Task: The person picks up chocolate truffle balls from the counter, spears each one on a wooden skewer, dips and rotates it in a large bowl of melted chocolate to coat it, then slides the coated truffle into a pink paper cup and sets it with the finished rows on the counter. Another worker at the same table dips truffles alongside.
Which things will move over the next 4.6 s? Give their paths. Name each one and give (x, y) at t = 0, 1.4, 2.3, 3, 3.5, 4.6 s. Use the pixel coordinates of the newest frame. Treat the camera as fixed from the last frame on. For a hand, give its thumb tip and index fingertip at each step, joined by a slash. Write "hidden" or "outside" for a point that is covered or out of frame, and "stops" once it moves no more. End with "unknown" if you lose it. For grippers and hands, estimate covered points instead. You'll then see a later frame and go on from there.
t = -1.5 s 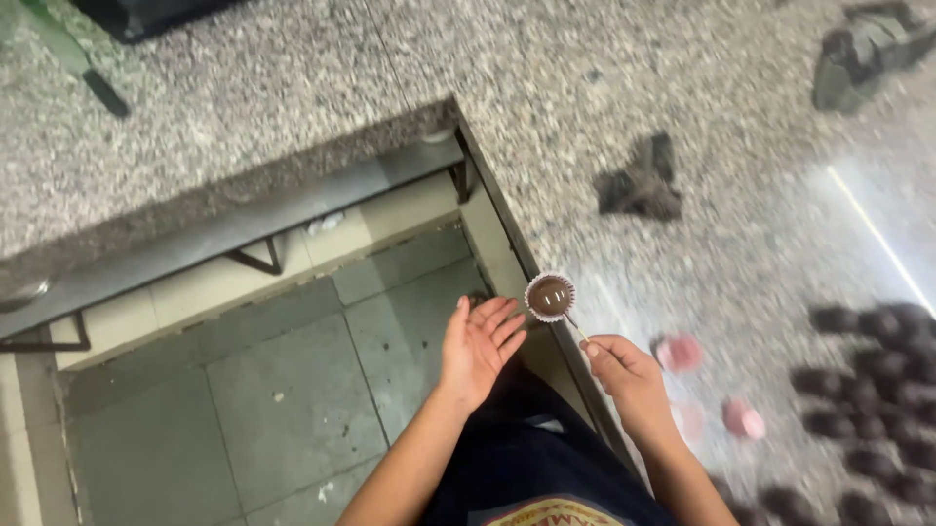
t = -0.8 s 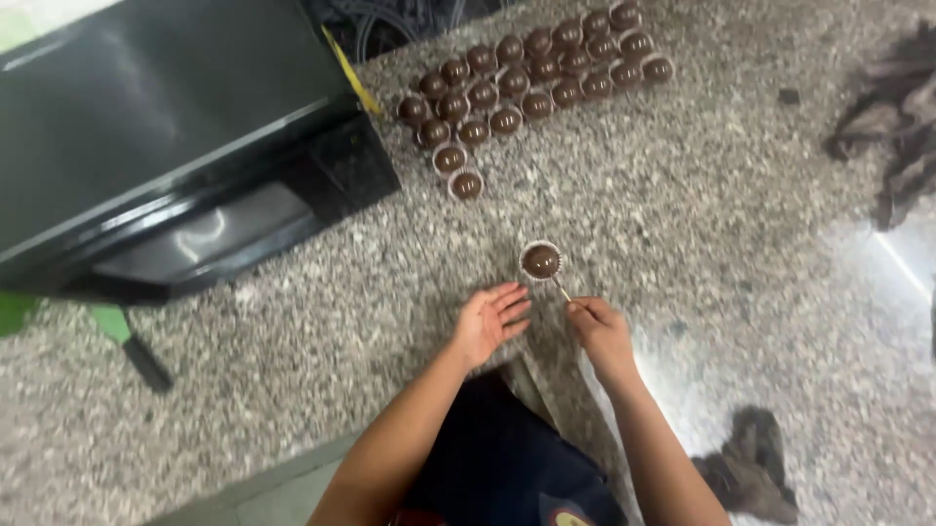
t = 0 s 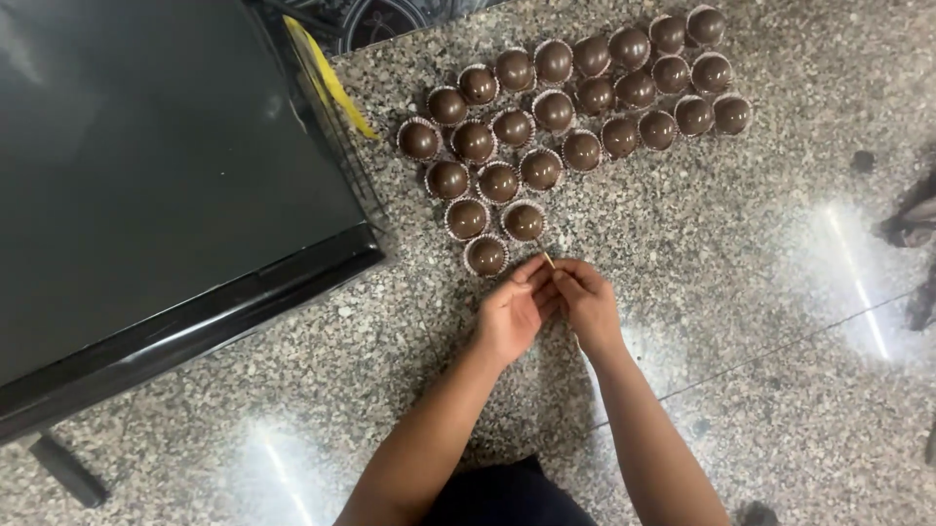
wooden skewer: (550, 262) (544, 273) (546, 283) (553, 293) (613, 352) outside
coated truffle in paper cup: (524, 222) (512, 235) stops
small dark crumpled rag: (756, 516) (756, 516) (756, 516) (756, 516) (756, 516) outside
left hand: (523, 279)/(546, 252) (519, 277)/(531, 246) (521, 278)/(532, 251) (522, 280)/(534, 254) (534, 298)/(546, 268) outside
right hand: (559, 273)/(550, 267) (560, 298)/(566, 296) (562, 308)/(564, 307) (572, 325)/(574, 324) (632, 403)/(632, 397) outside

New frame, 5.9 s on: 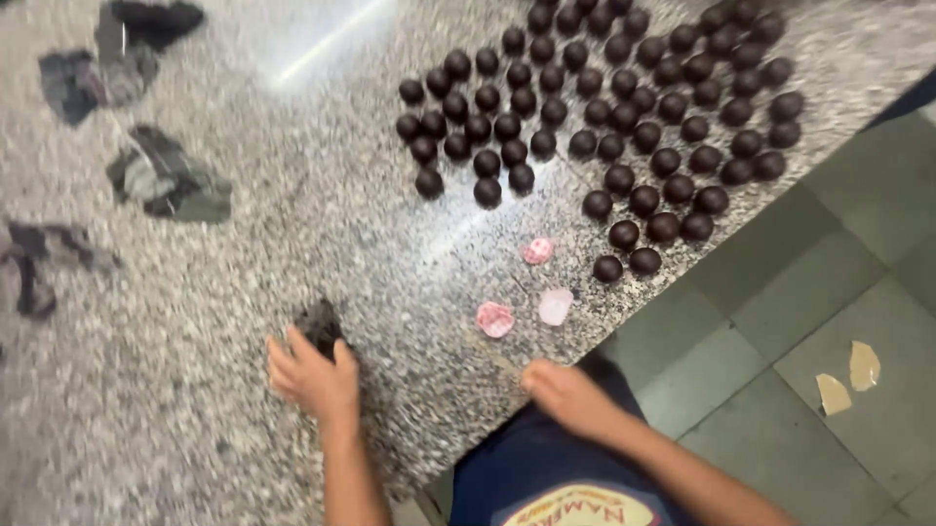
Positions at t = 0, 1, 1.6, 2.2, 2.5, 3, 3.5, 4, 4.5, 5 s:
wooden skewer: (500, 362) (658, 250) (622, 242) (617, 239) (618, 240) (620, 243) (694, 220) (874, 95) (852, 70) (835, 71)
small dark crumpled rag: (319, 333) (316, 390) stops
pink paper cup: hidden hidden hidden hidden hidden hidden (511, 302) (817, 138) (855, 72) (850, 78)
stack of pink paper cups: (494, 319) (476, 344) (487, 345) (476, 340) (484, 340) (487, 352) (506, 366) stops
left hand: (340, 345)/(296, 329) (470, 340)/(464, 340) (476, 342)/(473, 336) (479, 338)/(468, 342) (478, 335)/(472, 339) (487, 338)/(483, 322) (515, 303)/(506, 293) (807, 129)/(797, 126) (854, 66)/(842, 64) (847, 70)/(834, 69)
right hand: (530, 382)/(530, 389) (696, 274)/(688, 283) (660, 265)/(652, 274) (655, 263)/(648, 271) (656, 264)/(649, 272) (658, 265)/(652, 275) (727, 245)/(716, 247) (904, 111)/(880, 116) (881, 75)/(868, 75) (862, 75)/(846, 80)

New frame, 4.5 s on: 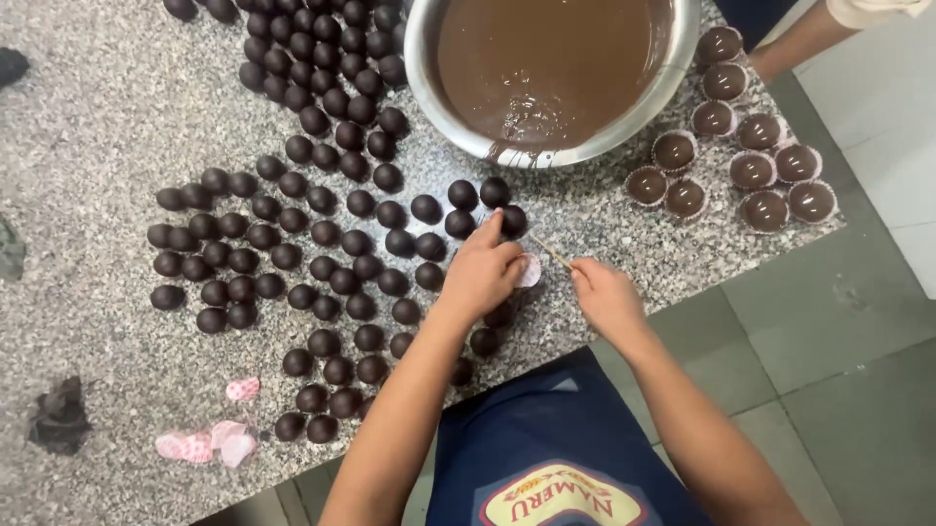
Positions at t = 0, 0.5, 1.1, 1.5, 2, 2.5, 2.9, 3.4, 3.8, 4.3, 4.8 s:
wooden skewer: (553, 256) (541, 249) (544, 241) (548, 154) (554, 54) (563, 57) (560, 49) (572, 54) (575, 50) (558, 46) (550, 28)
round chocolate truffle: (513, 222) (513, 221) (522, 216) (532, 123) (549, 43) (562, 52) (547, 47) (569, 40) (560, 44) (549, 26) outside
pink paper cup: (526, 270) (533, 270) (495, 270) (364, 341) (339, 349) (342, 348) (342, 348) (346, 345) (348, 346) (354, 339) (363, 335)
left hand: (524, 263)/(521, 254) (529, 261)/(523, 253) (486, 266)/(488, 254) (355, 332)/(359, 321) (325, 342)/(333, 331) (328, 339)/(333, 330) (328, 341)/(333, 330) (332, 340)/(338, 329) (334, 339)/(340, 330) (341, 332)/(348, 321) (350, 331)/(357, 316)
right hand: (574, 274)/(572, 265) (560, 265)/(554, 261) (558, 256)/(552, 249) (570, 171)/(563, 159) (575, 62)/(577, 63) (587, 68)/(583, 61) (580, 49)/(580, 46) (588, 56)/(595, 57) (592, 50)/(600, 54) (574, 59)/(580, 53) (561, 45)/(567, 36)

